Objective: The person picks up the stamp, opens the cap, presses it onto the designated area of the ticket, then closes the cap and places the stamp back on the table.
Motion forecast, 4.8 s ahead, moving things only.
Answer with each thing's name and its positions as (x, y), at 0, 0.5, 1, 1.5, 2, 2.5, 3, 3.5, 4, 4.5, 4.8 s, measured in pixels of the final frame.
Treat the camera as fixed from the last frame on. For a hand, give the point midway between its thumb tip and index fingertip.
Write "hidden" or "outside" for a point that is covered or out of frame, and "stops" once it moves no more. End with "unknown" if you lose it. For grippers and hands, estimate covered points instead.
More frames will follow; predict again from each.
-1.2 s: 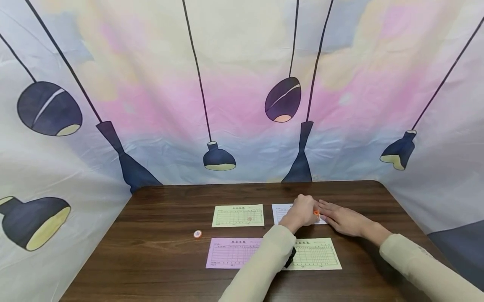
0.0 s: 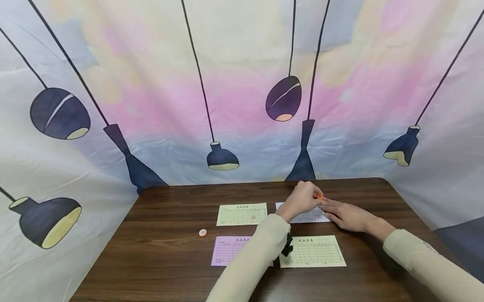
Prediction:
orange stamp: (320, 198) (310, 197) (303, 204) (300, 213) (297, 219) (296, 223) (298, 225) (301, 228) (314, 238) (325, 247) (326, 250)
left hand: (319, 201) (310, 201) (303, 206) (300, 217) (297, 226) (296, 227) (297, 230) (301, 233) (314, 243) (325, 253) (327, 255)
right hand: (315, 211) (314, 209) (314, 208) (318, 208) (322, 224) (326, 241) (326, 246) (327, 248) unknown

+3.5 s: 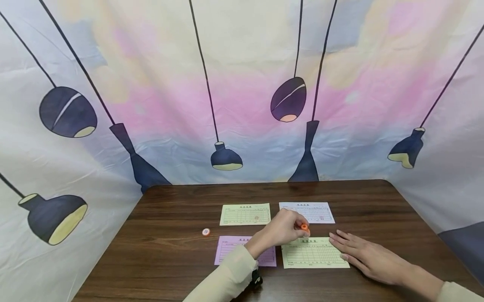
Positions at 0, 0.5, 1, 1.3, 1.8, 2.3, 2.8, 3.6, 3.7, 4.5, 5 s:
orange stamp: (305, 228) (318, 239) (329, 248) (330, 251) (333, 252) stops
left hand: (304, 234) (318, 243) (328, 253) (330, 256) (332, 256) (330, 257) stops

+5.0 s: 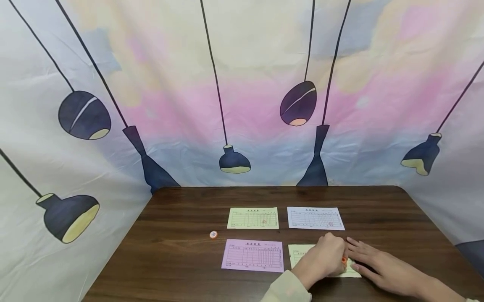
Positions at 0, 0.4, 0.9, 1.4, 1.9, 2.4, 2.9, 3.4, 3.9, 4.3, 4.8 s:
orange stamp: (344, 261) (344, 260) (343, 259) (344, 262) (330, 247) (307, 244) (289, 245) (273, 243) (266, 245) (260, 243) (260, 248)
left hand: (336, 267) (336, 266) (338, 267) (341, 268) (331, 253) (308, 250) (289, 250) (271, 245) (265, 246) (259, 245) (258, 248)
right hand: (341, 260) (341, 259) (341, 260) (341, 259) (339, 257) (337, 257) (327, 246) (304, 246) (289, 245) (281, 254) (274, 255)

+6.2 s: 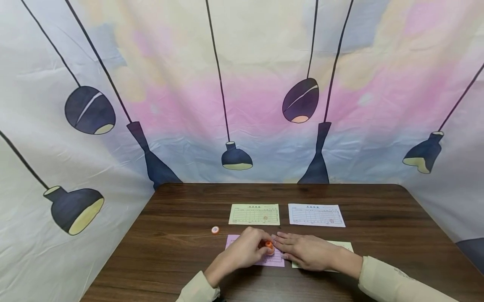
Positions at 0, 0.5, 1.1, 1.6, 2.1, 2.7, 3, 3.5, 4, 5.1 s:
left hand: (267, 248) (269, 251) (266, 257) (265, 255) (262, 256) (263, 256) stops

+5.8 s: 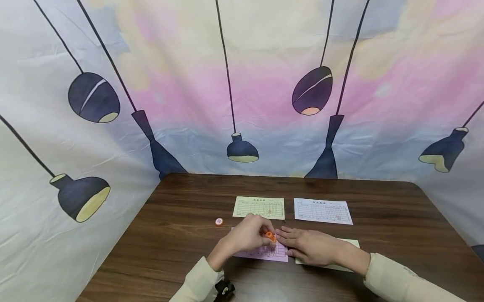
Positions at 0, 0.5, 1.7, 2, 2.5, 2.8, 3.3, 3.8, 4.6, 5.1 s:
orange stamp: (270, 237) (260, 233) (228, 225) (220, 221) (210, 215) (208, 214) (202, 212) stops
left hand: (269, 242) (258, 239) (226, 230) (218, 225) (207, 218) (205, 217) (200, 213) stops
right hand: (274, 245) (274, 244) (272, 229) (265, 228) (243, 227) (233, 224) (217, 225) (212, 224) (212, 224) (211, 220)

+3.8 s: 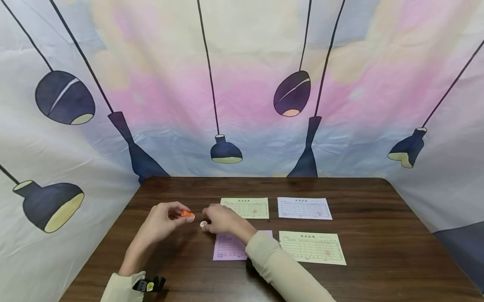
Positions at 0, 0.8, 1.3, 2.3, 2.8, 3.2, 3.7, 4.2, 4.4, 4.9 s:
orange stamp: (188, 216) (187, 214) (187, 215) (209, 219) (222, 223) (231, 222) (244, 219) (249, 219) stops
round orange and white stamp cap: (203, 225) (205, 225) (205, 222) (219, 213) (233, 215) (244, 216) (255, 218) (258, 219) stops
left hand: (185, 218) (185, 217) (185, 217) (205, 220) (218, 224) (227, 223) (239, 221) (246, 221) stops
right hand: (197, 227) (197, 226) (196, 222) (211, 215) (225, 217) (235, 220) (247, 221) (252, 224) stops

